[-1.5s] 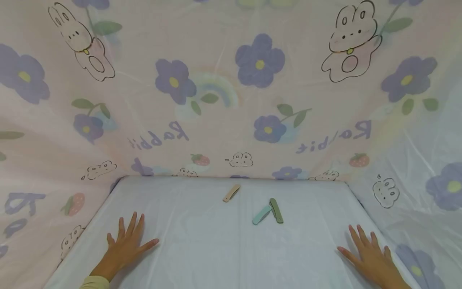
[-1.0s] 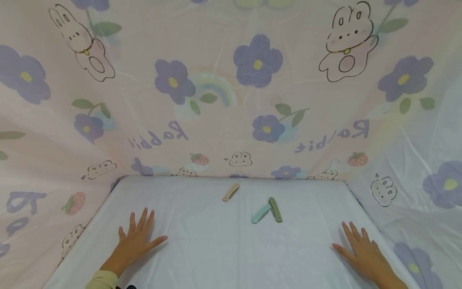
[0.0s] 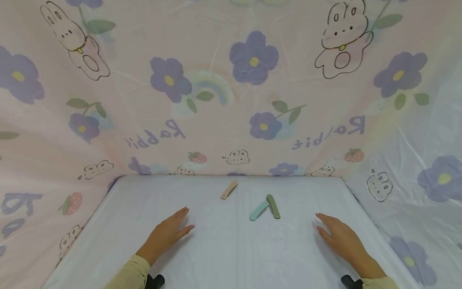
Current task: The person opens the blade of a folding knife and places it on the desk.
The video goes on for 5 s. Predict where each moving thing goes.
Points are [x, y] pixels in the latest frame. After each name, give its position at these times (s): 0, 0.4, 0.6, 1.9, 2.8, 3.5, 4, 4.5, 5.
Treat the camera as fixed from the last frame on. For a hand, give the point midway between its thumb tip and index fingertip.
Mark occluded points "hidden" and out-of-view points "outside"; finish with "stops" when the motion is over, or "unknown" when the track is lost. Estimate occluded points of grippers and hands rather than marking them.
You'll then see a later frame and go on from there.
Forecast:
light blue folding knife: [258, 210] [258, 210] [258, 210] [260, 211] [262, 210] [255, 210] [247, 215] [245, 219] [244, 219]
left hand: [192, 220] [210, 216] [220, 216] [258, 219] [260, 219] [258, 211] [252, 208] [251, 208] [248, 207]
right hand: [321, 224] [309, 221] [300, 222] [265, 219] [265, 218] [261, 216] [252, 218] [251, 221] [251, 221]

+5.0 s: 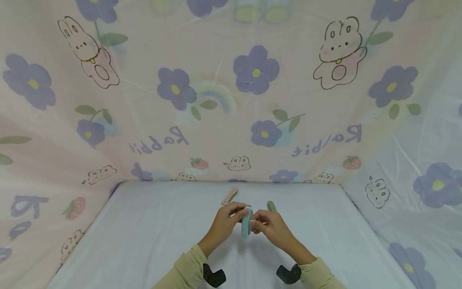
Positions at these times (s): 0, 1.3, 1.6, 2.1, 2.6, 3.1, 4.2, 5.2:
light blue folding knife: [246, 223] [243, 217] [242, 217] [241, 216] [241, 215] [238, 213] stops
left hand: [250, 211] [234, 202] [232, 203] [228, 204] [227, 205] [223, 207] [219, 208] [222, 211]
right hand: [253, 225] [262, 216] [263, 216] [263, 215] [263, 216] [260, 216] [254, 215] [253, 214]

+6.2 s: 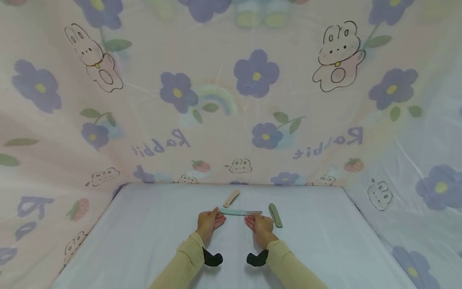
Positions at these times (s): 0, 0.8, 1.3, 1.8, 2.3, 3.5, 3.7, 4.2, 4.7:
olive green folding knife: [275, 215] [275, 215] [275, 215] [275, 215] [275, 215] [274, 213] [272, 212] [256, 217] [250, 219]
left hand: [220, 211] [236, 203] [265, 207] [277, 217] [278, 216] [277, 214] [274, 213] [258, 216] [252, 219]
right hand: [256, 215] [268, 205] [291, 203] [288, 212] [285, 213] [281, 212] [276, 211] [260, 217] [254, 218]

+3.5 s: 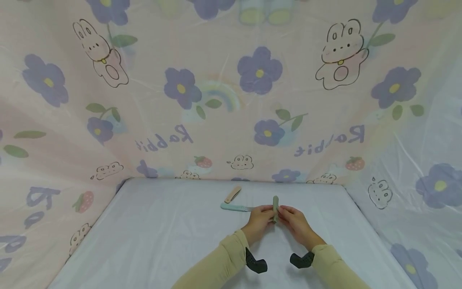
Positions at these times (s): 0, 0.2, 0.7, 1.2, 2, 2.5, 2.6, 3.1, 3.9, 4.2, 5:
olive green folding knife: [275, 209] [273, 208] [257, 212] [251, 214] [244, 218] [238, 218] stops
left hand: [278, 211] [275, 210] [259, 212] [254, 215] [246, 218] [236, 216] [235, 215] [232, 214] [234, 217] stops
right hand: [282, 209] [277, 207] [261, 213] [255, 214] [255, 219] [257, 221] stops

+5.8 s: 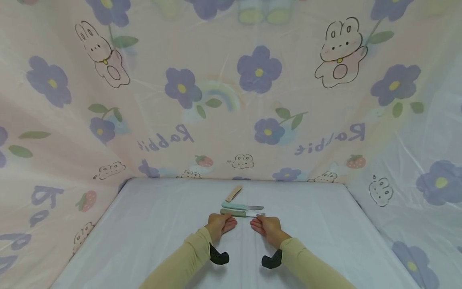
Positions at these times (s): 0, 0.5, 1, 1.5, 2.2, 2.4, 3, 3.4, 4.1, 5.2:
pale pink folding knife: [234, 193] [234, 193] [234, 193] [234, 193] [235, 193] [235, 193] [236, 194] [238, 194] [247, 187] [246, 230]
left hand: [233, 217] [235, 209] [227, 191] [233, 199] [233, 199] [233, 200] [233, 200] [236, 198] [245, 184] [252, 213]
right hand: [259, 218] [259, 217] [260, 192] [250, 188] [243, 189] [244, 190] [244, 190] [247, 190] [256, 192] [251, 232]

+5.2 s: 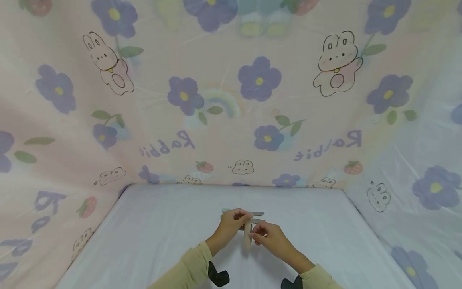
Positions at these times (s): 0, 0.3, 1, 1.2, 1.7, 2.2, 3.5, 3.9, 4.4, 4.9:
pale pink folding knife: [247, 234] [242, 246] [240, 252] [240, 252] [243, 245] [243, 245] [244, 235] [244, 231] [243, 235] [243, 241]
left hand: [253, 218] [250, 229] [246, 235] [245, 234] [246, 243] [245, 244] [248, 237] [244, 237] [239, 241] [236, 245]
right hand: [252, 237] [248, 246] [247, 251] [247, 250] [251, 246] [252, 244] [254, 240] [257, 240] [262, 240] [264, 246]

